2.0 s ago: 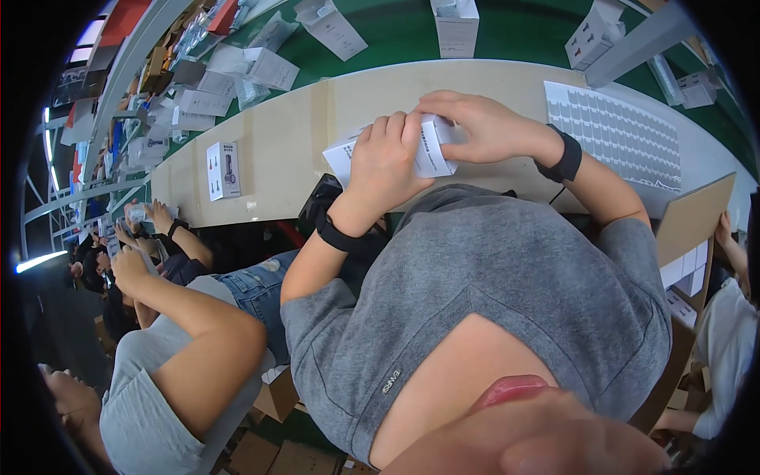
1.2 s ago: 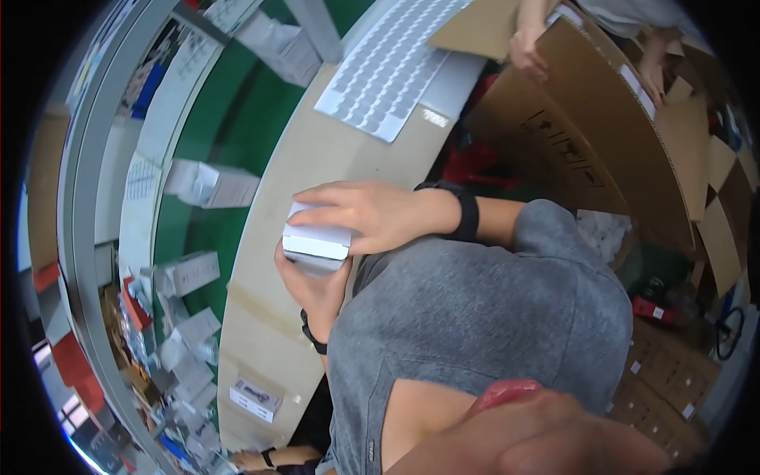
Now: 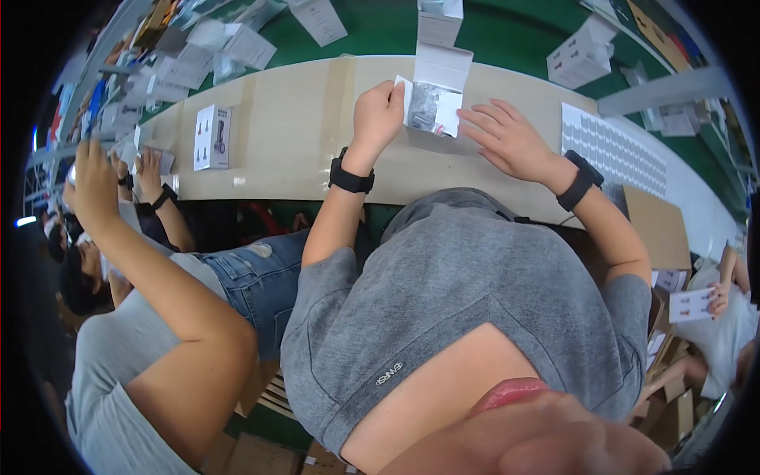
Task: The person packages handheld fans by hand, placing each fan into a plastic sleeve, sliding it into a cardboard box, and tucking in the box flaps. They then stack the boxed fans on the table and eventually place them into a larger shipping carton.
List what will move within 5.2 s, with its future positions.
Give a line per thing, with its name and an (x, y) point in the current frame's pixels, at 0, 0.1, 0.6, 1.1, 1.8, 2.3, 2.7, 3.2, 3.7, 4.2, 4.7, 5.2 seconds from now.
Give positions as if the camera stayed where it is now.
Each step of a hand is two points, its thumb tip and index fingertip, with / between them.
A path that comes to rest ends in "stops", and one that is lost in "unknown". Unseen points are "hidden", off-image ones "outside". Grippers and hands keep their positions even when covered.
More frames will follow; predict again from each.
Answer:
white fan box: (435, 104) (431, 104) (451, 103) (430, 133) (485, 139) (494, 155) (470, 154) (425, 189) (401, 83) (378, 13) (618, 142) (618, 142)
left hand: (403, 87)/(398, 105) (407, 92)/(406, 99) (443, 108)/(443, 94) (428, 142)/(420, 118) (462, 157)/(457, 148) (488, 168)/(478, 147) (487, 168)/(464, 147) (512, 182)/(494, 111) (431, 73)/(380, 63) (404, 25)/(346, 21) (635, 294)/(652, 295) (567, 318)/(563, 312)
right hand: (490, 153)/(467, 130) (484, 145)/(457, 123) (492, 145)/(489, 136) (448, 137)/(433, 129) (473, 124)/(471, 118) (507, 135)/(502, 125) (488, 127)/(472, 111) (534, 126)/(514, 92) (590, 40)/(572, 29) (600, 140)/(590, 134) (650, 390)/(656, 387) (541, 336)/(547, 326)

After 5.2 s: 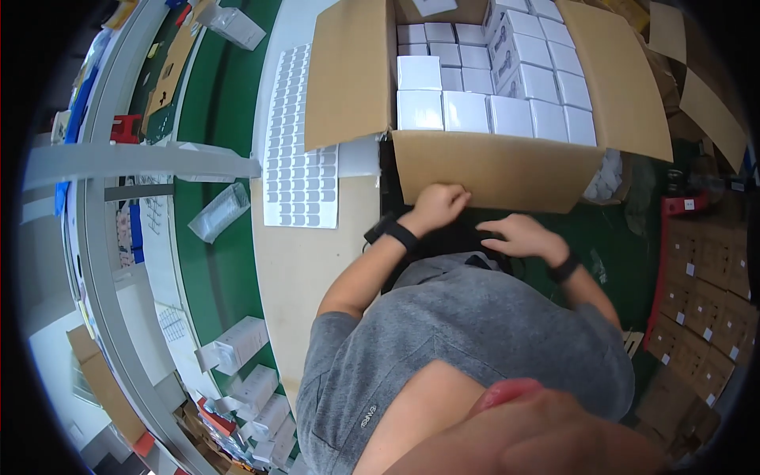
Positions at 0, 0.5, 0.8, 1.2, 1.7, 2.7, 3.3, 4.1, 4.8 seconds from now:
white fan box: (418, 74) (418, 74) (418, 74) (418, 74) (428, 65) (478, 20) (314, 242) (289, 238) (289, 238)
white fan box: (419, 110) (419, 110) (419, 110) (419, 110) (419, 110) (425, 108) (299, 297) (285, 299) (306, 349)
white fan box: (465, 112) (465, 112) (465, 112) (465, 112) (465, 112) (465, 112) (459, 93) (452, 75) (225, 220)
left hand: (474, 199)/(470, 200) (437, 207)/(435, 200) (407, 169)/(398, 159) (429, 166)/(416, 154) (422, 126)/(416, 97) (426, 130)/(419, 86) (315, 290)/(271, 290) (292, 305)/(258, 310) (315, 334)/(287, 355)
right hand: (492, 247)/(484, 230) (431, 86)/(406, 60) (440, 55)/(412, 21) (431, 93)/(394, 65) (426, 53)/(403, 22) (496, 6)/outside (325, 239)/(284, 240) (463, 87)/(437, 55) (222, 202)/(180, 184)

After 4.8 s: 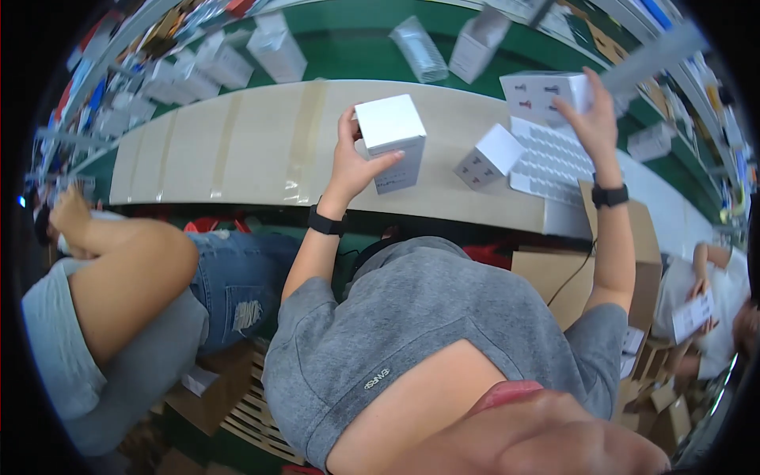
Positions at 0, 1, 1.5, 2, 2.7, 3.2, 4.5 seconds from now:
white fan box: (392, 140) (445, 175) (460, 167) (441, 175) (452, 158) (397, 152) (389, 165)
white fan box: (546, 97) (504, 113) stops
left hand: (403, 152)/(361, 107) (462, 191)/(453, 140) (468, 200)/(459, 137) (453, 201)/(441, 149) (447, 188)/(455, 126) (397, 176)/(388, 128) (382, 168)/(386, 154)
right hand: (560, 100)/(586, 71) (482, 169)/(450, 142) (498, 179)/(474, 148) (472, 183)/(445, 152) (505, 171)/(472, 147) (431, 143)/(410, 118) (418, 186)/(413, 171)

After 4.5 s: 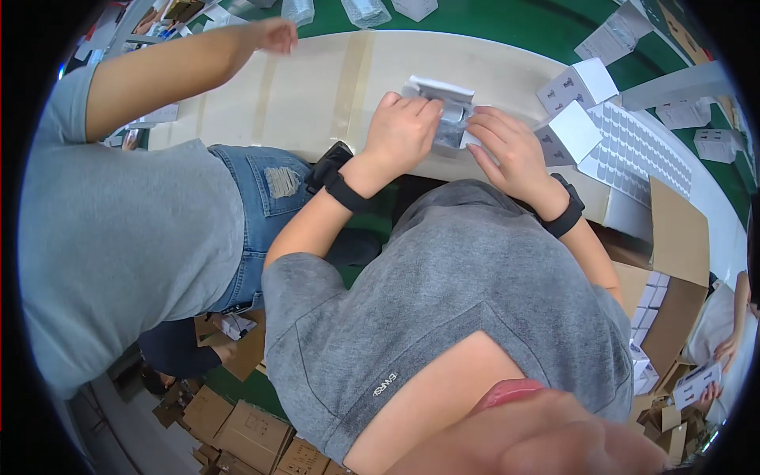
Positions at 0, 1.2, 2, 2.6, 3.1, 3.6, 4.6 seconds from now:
white fan box: (444, 119) (416, 82) (451, 81) outside stops
light blue fan in plastic sleeve: (450, 115) (419, 79) (457, 19) outside (502, 14) stops
left hand: (436, 121)/(442, 106) (426, 106)/(353, 18) (471, 84)/(459, 25) outside outside (688, 111)/(691, 98) (594, 243)/(612, 237)
right hand: (479, 149)/(474, 131) (447, 125)/(447, 55) (463, 41)/(468, 3) outside (560, 37)/(557, 18) (654, 152)/(655, 142) (668, 200)/(673, 194)

